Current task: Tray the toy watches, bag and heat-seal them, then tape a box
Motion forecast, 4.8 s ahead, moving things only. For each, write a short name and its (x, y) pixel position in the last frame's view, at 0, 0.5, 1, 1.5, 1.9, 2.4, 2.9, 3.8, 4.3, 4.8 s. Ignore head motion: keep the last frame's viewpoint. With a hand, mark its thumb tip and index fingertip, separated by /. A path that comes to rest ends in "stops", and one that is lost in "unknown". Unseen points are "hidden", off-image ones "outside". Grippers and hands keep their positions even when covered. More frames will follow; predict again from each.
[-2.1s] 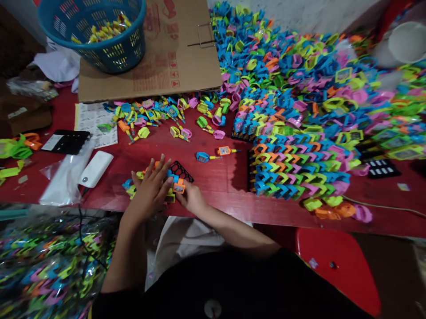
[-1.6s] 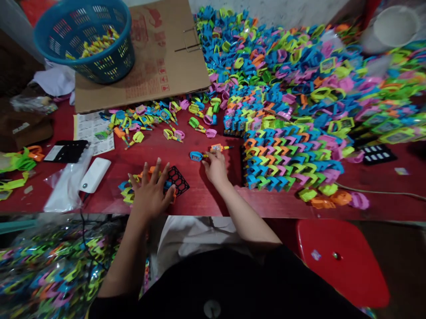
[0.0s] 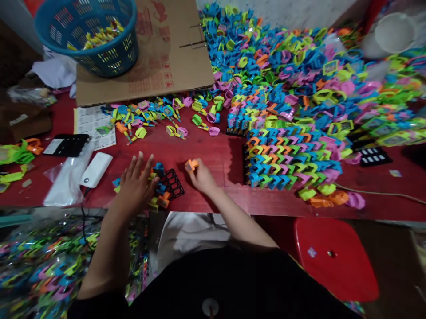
orange toy watch: (164, 200) (165, 198) (165, 200) (166, 201) (168, 191) (167, 194) (168, 195) stops
orange toy watch: (192, 165) (167, 176) (165, 172) (162, 174) (161, 164) hidden hidden (164, 166) (162, 166) hidden
yellow toy watch: (171, 130) (171, 130) (171, 130) (171, 137) (189, 162) (179, 171) hidden hidden hidden hidden
pink toy watch: (182, 132) (182, 132) (182, 132) (194, 145) (204, 157) (206, 159) (206, 159) (182, 182) (174, 180) (173, 184)
left hand: (156, 178)/(152, 157) (153, 180)/(157, 162) (158, 185)/(168, 175) (159, 184)/(166, 173) (160, 178)/(165, 167) (162, 176)/(166, 160) (165, 177)/(171, 163) (165, 177)/(172, 164) (166, 179)/(174, 164) (172, 183)/(181, 175)
right hand: (187, 169)/(186, 166) (165, 182)/(164, 181) (165, 182)/(164, 181) (175, 141)/(175, 134) (195, 166)/(195, 165) (167, 179)/(169, 178) unknown

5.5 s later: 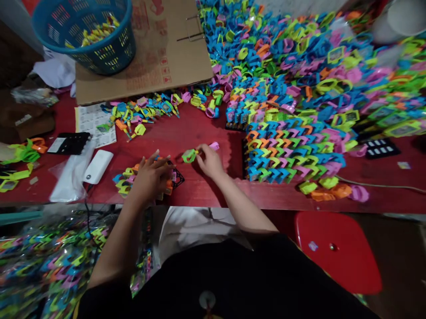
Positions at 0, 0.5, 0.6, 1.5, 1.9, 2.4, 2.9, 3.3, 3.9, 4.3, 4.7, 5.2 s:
black tray with toy watches: (150, 180) (150, 180) (149, 179) (139, 188) (139, 188) (139, 189) (138, 192) (137, 191) (140, 187) stops
green toy watch: (190, 156) (183, 179) (182, 179) (170, 191) (163, 198) stops
pink toy watch: (214, 146) (213, 148) (213, 148) (182, 155) (168, 163) (158, 166) (150, 165) (151, 168) (159, 165) (159, 162) (154, 163) (153, 161)
yellow toy watch: hidden hidden hidden hidden hidden hidden hidden (171, 143) (188, 177) (176, 170) (175, 169) (168, 169)
blue toy watch: hidden hidden hidden hidden hidden hidden hidden (179, 135) (187, 163) stops
blue toy watch: hidden hidden hidden hidden hidden hidden hidden (185, 129) (188, 144) stops
left hand: (167, 174)/(175, 168) (160, 171)/(169, 162) (160, 172)/(168, 162) (163, 177)/(151, 154) (163, 175)/(153, 155) (162, 177)/(160, 158) (162, 178)/(161, 159) (161, 178)/(159, 158) (163, 174)/(161, 155) (159, 171)/(160, 154) (155, 171)/(154, 152) (157, 171)/(157, 152)
right hand: (194, 157)/(195, 154) (172, 185)/(177, 185) (173, 186)/(174, 184) (180, 163)/(185, 155) (164, 168)/(165, 170) (165, 164)/(158, 165) (151, 121)/(144, 114) (179, 146)/(172, 145) (194, 171)/(190, 167) (164, 175)/(167, 174) (168, 174)/(169, 172) (164, 174)/(163, 169)

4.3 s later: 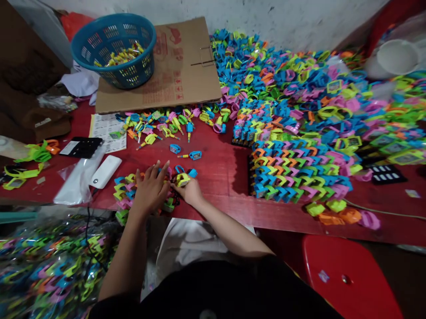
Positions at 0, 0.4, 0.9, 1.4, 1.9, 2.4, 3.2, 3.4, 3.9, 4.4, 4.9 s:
yellow toy watch: (182, 180) (181, 179) (174, 178) (171, 176) (172, 176) (172, 178) hidden hidden hidden hidden hidden
blue toy watch: (180, 169) (180, 169) (180, 169) (180, 169) (221, 171) (183, 186) hidden hidden hidden hidden hidden
blue toy watch: (192, 174) (192, 174) (192, 174) (196, 174) (216, 203) (216, 203) (207, 178) (196, 175) (177, 191) (193, 191) (184, 188)
left hand: (166, 180)/(168, 163) (163, 179)/(163, 161) (164, 179)/(166, 160) (169, 176)/(172, 161) (169, 175)/(170, 160) (166, 175)/(166, 158) (172, 175)/(168, 158) stops
right hand: (170, 184)/(173, 183) (173, 183)/(174, 182) (170, 183)/(169, 178) (188, 187)/(188, 185) (209, 171)/(210, 171) (174, 189)/(175, 190) (203, 194)/(206, 192) (194, 192)/(195, 184) (178, 193)/(177, 191) (180, 194)/(185, 191) (176, 192)/(182, 194)

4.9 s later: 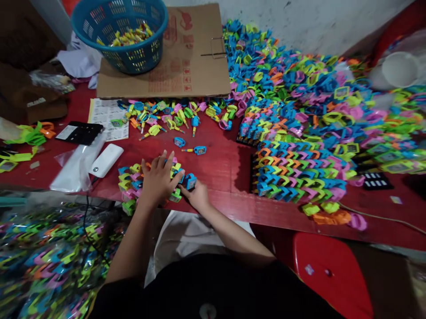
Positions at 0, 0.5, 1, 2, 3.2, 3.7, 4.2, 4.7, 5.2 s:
black tray with toy watches: (150, 185) (151, 183) (153, 182) (155, 183) (243, 174) stops
black perforated tray: (80, 133) (80, 133) (80, 133) (80, 133) (80, 133) (73, 126) (64, 116) (150, 175) (166, 188)
blue toy watch: (200, 150) (200, 150) (201, 156) (183, 189) hidden hidden hidden hidden hidden
blue toy watch: (195, 121) (195, 121) (195, 121) (195, 121) (195, 121) (195, 121) (189, 134) (182, 146) (175, 159)
left hand: (180, 169)/(175, 152) (186, 178)/(176, 152) (180, 179)/(180, 158) (142, 176)/(140, 162) (199, 179)/(192, 161) unknown
right hand: (179, 185)/(185, 188) (177, 191)/(177, 186) (194, 166)/(195, 164) (178, 194)/(176, 189) (201, 212)/(196, 210) (203, 167)/(211, 157) (180, 129)/(186, 120) (188, 122)/(195, 115) (178, 149)/(175, 147)

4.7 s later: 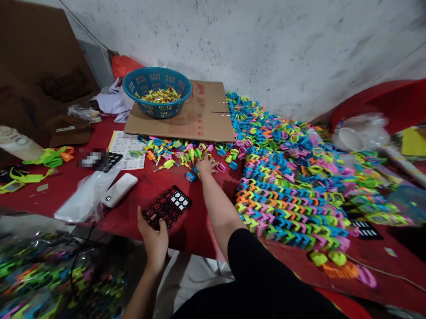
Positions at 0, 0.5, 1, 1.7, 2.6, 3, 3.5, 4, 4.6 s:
black perforated tray: (166, 208) (180, 225) (191, 234) (191, 231) (177, 247) (178, 248) stops
blue toy watch: (194, 181) (187, 192) (187, 198) (184, 197) (159, 217) (160, 216) (161, 220) stops
yellow toy watch: hidden (185, 185) (186, 188) (186, 188) (183, 191) (191, 197) (169, 218) stops
pink toy watch: hidden (205, 179) (210, 188) (210, 188) (210, 188) (210, 188) (210, 188) (205, 189) (178, 219)
left hand: (160, 218)/(142, 206) (181, 234)/(183, 222) (192, 241)/(193, 224) (194, 243)/(193, 223) (168, 227)/(169, 228) (163, 220)/(159, 221) (162, 222)/(163, 222) stops
right hand: (200, 160)/(206, 154) (191, 183)/(187, 181) (190, 202)/(190, 204) (177, 204)/(181, 196) (187, 192)/(188, 191) (179, 205)/(179, 208) (168, 222)/(165, 220) (203, 195)/(207, 196) (175, 222)/(176, 220)

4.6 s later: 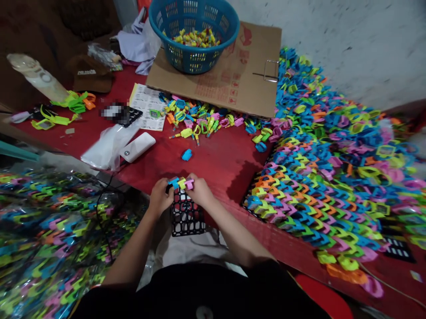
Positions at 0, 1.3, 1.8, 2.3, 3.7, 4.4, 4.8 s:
black perforated tray: (187, 211) (185, 208) (187, 208) (186, 207) (184, 210) (186, 206) (179, 193)
blue toy watch: (174, 183) (165, 180) (165, 187) (162, 185) (161, 189) (163, 186) (152, 185)
yellow toy watch: (182, 183) (172, 179) (172, 184) (170, 183) (168, 185) (168, 182) (156, 178)
pink toy watch: (190, 184) (179, 179) (178, 181) (177, 180) (173, 181) (173, 178) (161, 174)
yellow toy watch: hidden (186, 179) (185, 178) (184, 178) (180, 178) (180, 175) (165, 167)
pink toy watch: hidden hidden hidden hidden (186, 175) (186, 171) (169, 163)
bunch of colorful toy watches: hidden (180, 110) (180, 110) (180, 110) (172, 106) (197, 143) (216, 158)
left hand: (172, 186)/(173, 184) (178, 182)/(175, 178) (176, 184)/(173, 183) (176, 184)/(170, 186) (171, 186)/(171, 187) (169, 183)/(170, 181) (162, 180)/(158, 179)
right hand: (185, 187)/(186, 185) (184, 184)/(184, 183) (184, 129)/(189, 129) unknown

